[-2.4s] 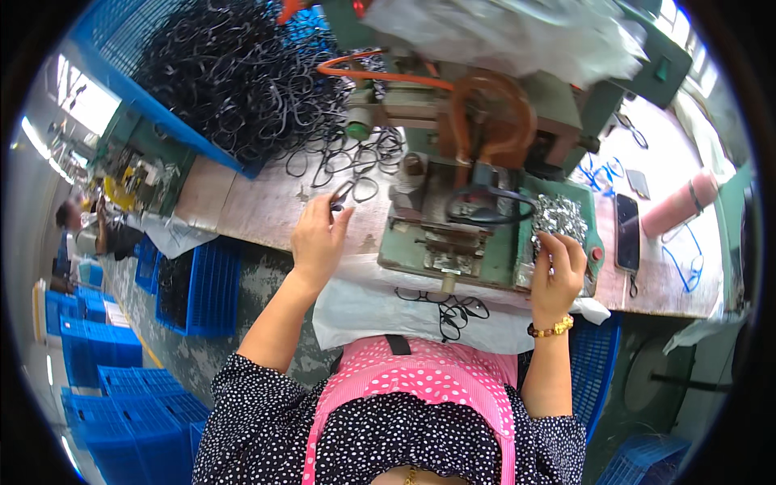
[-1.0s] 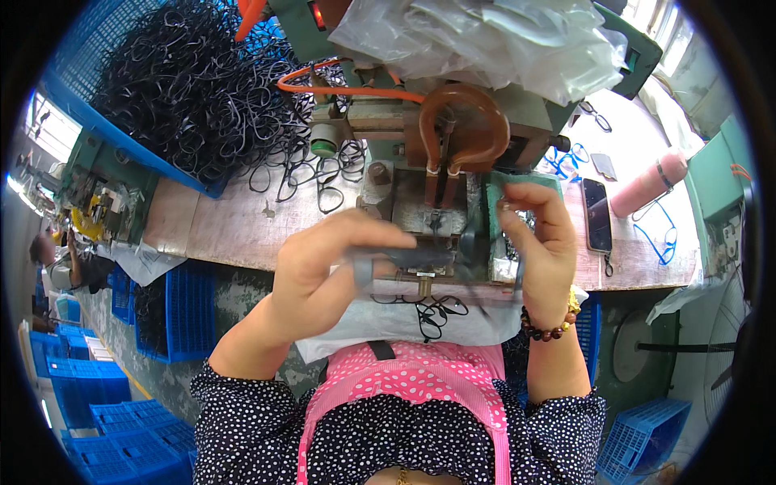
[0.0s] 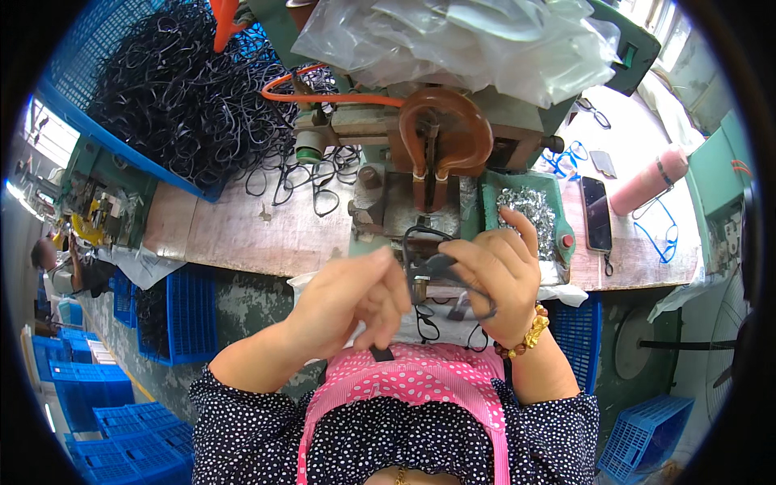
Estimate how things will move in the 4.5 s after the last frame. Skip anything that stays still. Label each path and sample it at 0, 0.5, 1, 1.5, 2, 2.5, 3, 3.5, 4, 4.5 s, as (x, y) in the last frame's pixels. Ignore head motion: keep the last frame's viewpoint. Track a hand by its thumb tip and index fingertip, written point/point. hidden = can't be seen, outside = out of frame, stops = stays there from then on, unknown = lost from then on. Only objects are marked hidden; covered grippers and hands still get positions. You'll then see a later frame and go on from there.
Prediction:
black eyeglass frame: (446, 269) (461, 203) (455, 219) (470, 216) (466, 222) (442, 216) (457, 221) (475, 335) (424, 324) (418, 316)
left hand: (388, 262)/(402, 284) (410, 239)/(412, 217) (407, 243)/(410, 224) (385, 231)/(391, 217) (375, 230)/(380, 209) (359, 220)/(364, 203) (369, 228)/(375, 209) (413, 307)/(423, 290) (406, 318)/(409, 307) (406, 321)/(406, 308)
right hand: (457, 263)/(450, 249) (472, 231)/(468, 217) (547, 228)/(550, 216) (509, 233)/(513, 228) (507, 236)/(510, 234) (500, 234)/(506, 233) (508, 234)/(511, 230) (528, 232)/(532, 229) (528, 233)/(526, 224) (529, 237)/(524, 229)

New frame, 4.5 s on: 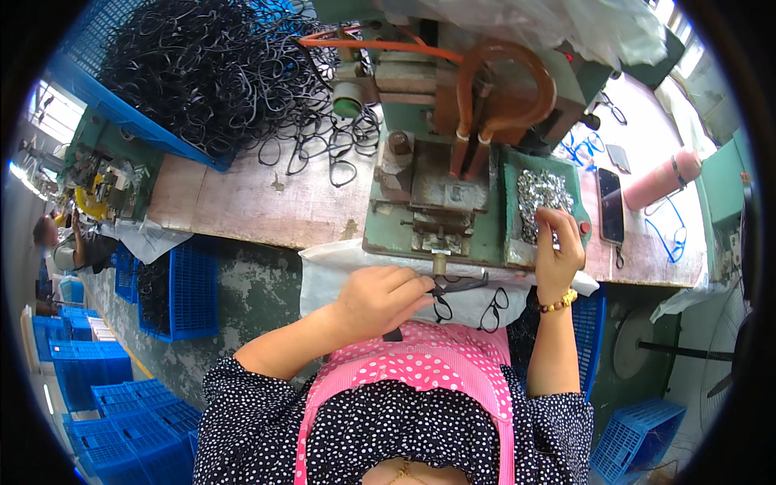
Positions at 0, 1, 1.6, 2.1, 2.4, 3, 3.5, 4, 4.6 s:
black eyeglass frame: (341, 160) (333, 191) (336, 113) (373, 201) (461, 174) (473, 192) (472, 304) stops
black eyeglass frame: hidden hidden hidden hidden hidden hidden hidden (301, 178) (318, 174)
left hand: (422, 297)/(424, 284) (329, 185)/(331, 192) (334, 127)/(334, 116) (394, 222)/(394, 199) (440, 199)/(444, 184) (457, 213)/(452, 191) (342, 152)/(331, 131) (293, 171)/(299, 153) (303, 181)/(317, 163)
right hand: (547, 220)/(543, 212) (484, 204)/(491, 187) (450, 196)/(474, 158) (494, 198)/(509, 163) (544, 203)/(554, 180) (536, 232)/(544, 221) (543, 215)/(546, 212) (547, 221)/(546, 216) (548, 215)/(546, 209)

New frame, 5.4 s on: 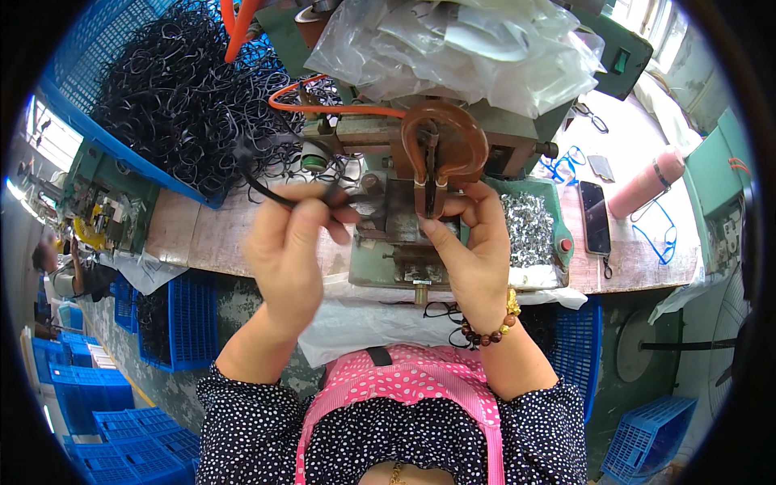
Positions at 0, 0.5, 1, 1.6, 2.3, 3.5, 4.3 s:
black eyeglass frame: (309, 188) (440, 209) (459, 211) (472, 212) (472, 212) hidden hidden
black eyeglass frame: hidden (293, 205) (293, 205) (293, 205) (293, 216) (305, 163) (443, 228)
left hand: (315, 206)/(327, 190) (425, 235)/(420, 219) (437, 244)/(428, 223) (298, 238)/(295, 228) (292, 205)/(291, 213) (314, 177)/(318, 166) (431, 253)/(422, 233)
right hand: (431, 225)/(450, 181) (551, 228)/(559, 208) (511, 243)/(514, 239) (521, 238)/(520, 233) (519, 245)/(516, 240) (428, 229)/(450, 186) (549, 241)/(552, 225)

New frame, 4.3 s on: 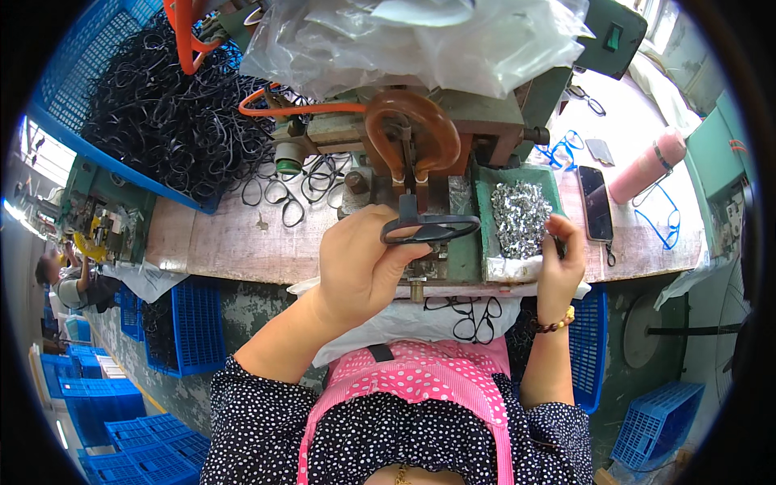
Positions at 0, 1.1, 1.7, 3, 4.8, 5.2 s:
black eyeglass frame: (429, 226) (384, 305) stops
black eyeglass frame: (285, 202) (281, 212) (251, 220) (426, 218) (444, 210) (444, 210)
left hand: (422, 251)/(411, 230) (298, 229)/(286, 205) (250, 234)/(252, 226) (410, 244)/(409, 227) (276, 214)/(279, 197) (279, 226)/(291, 225)
right hand: (549, 230)/(551, 214) (520, 227)/(519, 219) (520, 231)/(518, 225) (546, 216)/(559, 189) (522, 233)/(524, 232) (521, 234)/(518, 226)

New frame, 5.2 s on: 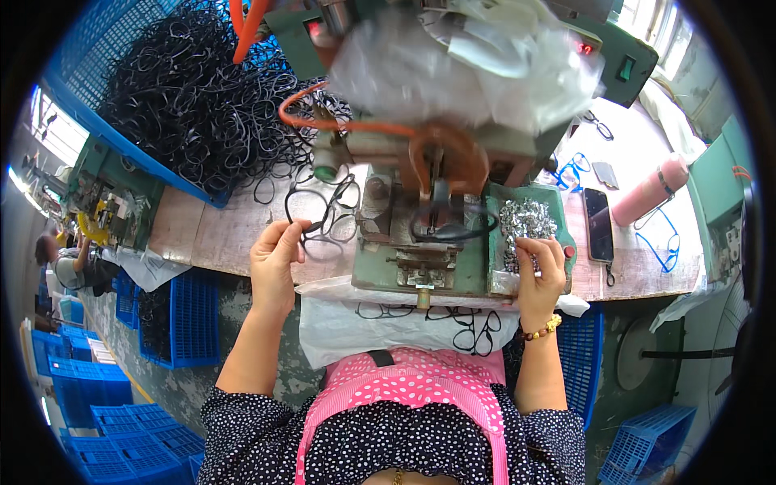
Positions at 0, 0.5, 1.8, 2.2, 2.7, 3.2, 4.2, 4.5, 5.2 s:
black eyeglass frame: (313, 221) (311, 202) (354, 214) (450, 209) (463, 228) (461, 219) (461, 219) hidden hidden
black eyeglass frame: (346, 211) (346, 211) (346, 211) (346, 211) (346, 211) (346, 211) (309, 196) (346, 203) (320, 162)
left hand: (293, 225)/(304, 225) (277, 213)/(297, 195) (347, 223)/(360, 213) (429, 239)/(427, 223) (440, 250)/(436, 228) (329, 213)/(322, 207) (302, 218)/(308, 197) (331, 229)/(342, 203) (311, 187)/(320, 163)
right hand: (526, 249)/(524, 242) (483, 240)/(480, 231) (452, 234)/(461, 185) (547, 235)/(553, 210) (514, 249)/(518, 243) (528, 244)/(529, 239) (520, 242)/(517, 232) (488, 237)/(485, 223) (433, 236)/(455, 195)

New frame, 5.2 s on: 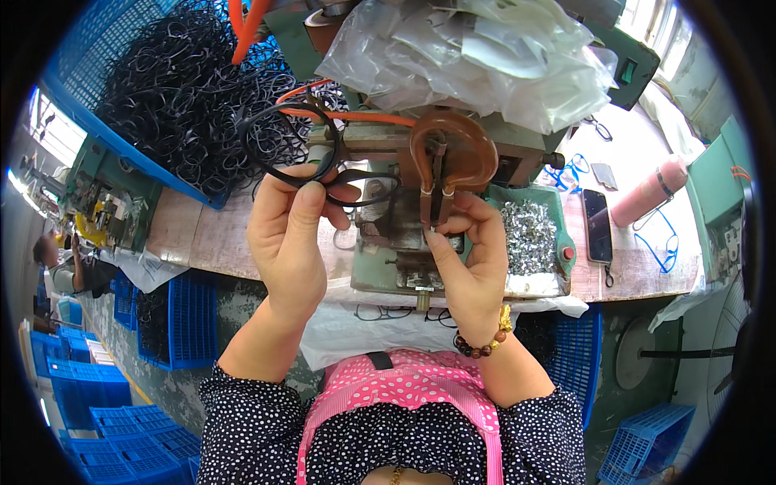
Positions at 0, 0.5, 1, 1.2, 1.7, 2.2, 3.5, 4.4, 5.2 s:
black eyeglass frame: (318, 164) (389, 224) (452, 216) (448, 218) (470, 219) (470, 219) hidden hidden hidden
black eyeglass frame: hidden hidden (343, 212) (343, 212) (343, 212) (348, 211) (309, 208) (327, 176) (450, 228)
left hand: (309, 190)/(318, 165) (375, 246)/(384, 223) (423, 246)/(425, 229) (425, 248)/(424, 230) (341, 209)/(344, 194) (352, 217)/(342, 216) (282, 216)/(310, 203) (314, 195)/(330, 179) (428, 251)/(422, 235)
right hand: (432, 238)/(454, 197) (450, 239)/(461, 200) (549, 238)/(555, 218) (517, 250)/(523, 238) (520, 243)/(525, 239) (512, 246)/(517, 242) (487, 244)/(486, 228) (432, 233)/(458, 185) (547, 256)/(555, 238)

